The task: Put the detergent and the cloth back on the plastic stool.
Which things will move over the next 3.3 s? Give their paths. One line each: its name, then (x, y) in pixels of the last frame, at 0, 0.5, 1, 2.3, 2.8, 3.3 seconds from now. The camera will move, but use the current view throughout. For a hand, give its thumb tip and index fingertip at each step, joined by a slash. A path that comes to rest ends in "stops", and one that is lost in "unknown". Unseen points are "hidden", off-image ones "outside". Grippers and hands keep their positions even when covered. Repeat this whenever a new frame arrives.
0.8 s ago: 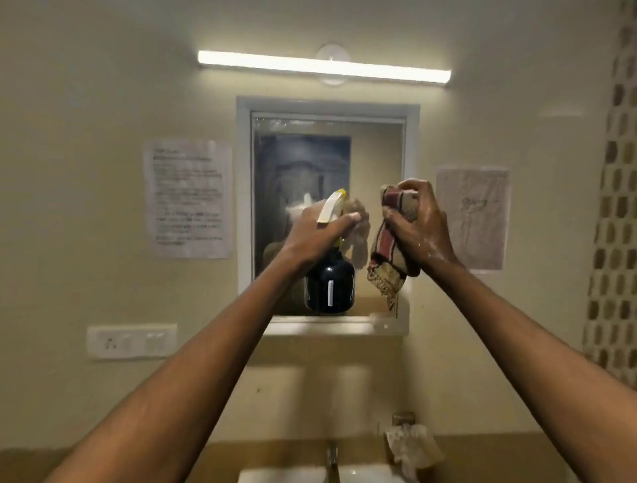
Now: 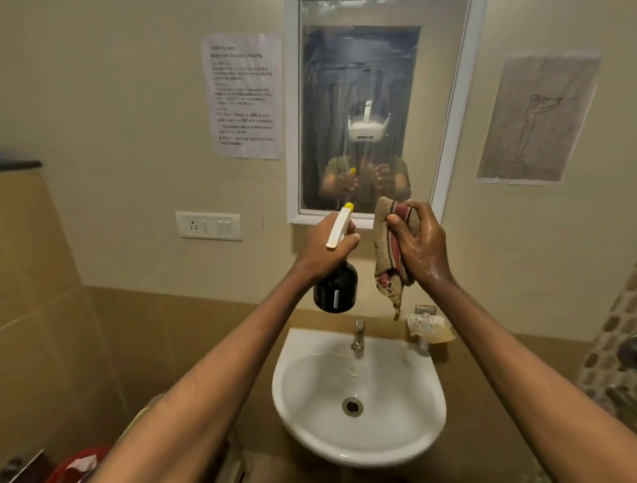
dark spray bottle with white and yellow nozzle: (336, 267) (231, 291) (108, 311) (143, 401) (151, 421) (149, 428)
beige cloth with red stripes: (392, 251) (277, 284) (163, 295) (158, 395) (160, 420) (165, 438)
left hand: (356, 236)/(352, 233) (249, 256)/(250, 246) (124, 278)/(129, 263) (153, 382)/(150, 379) (161, 406)/(157, 400) (161, 418)/(156, 404)
right hand: (390, 215)/(396, 208) (267, 249)/(280, 245) (154, 265)/(168, 261) (158, 379)/(165, 378) (161, 402)/(166, 402) (160, 424)/(169, 424)

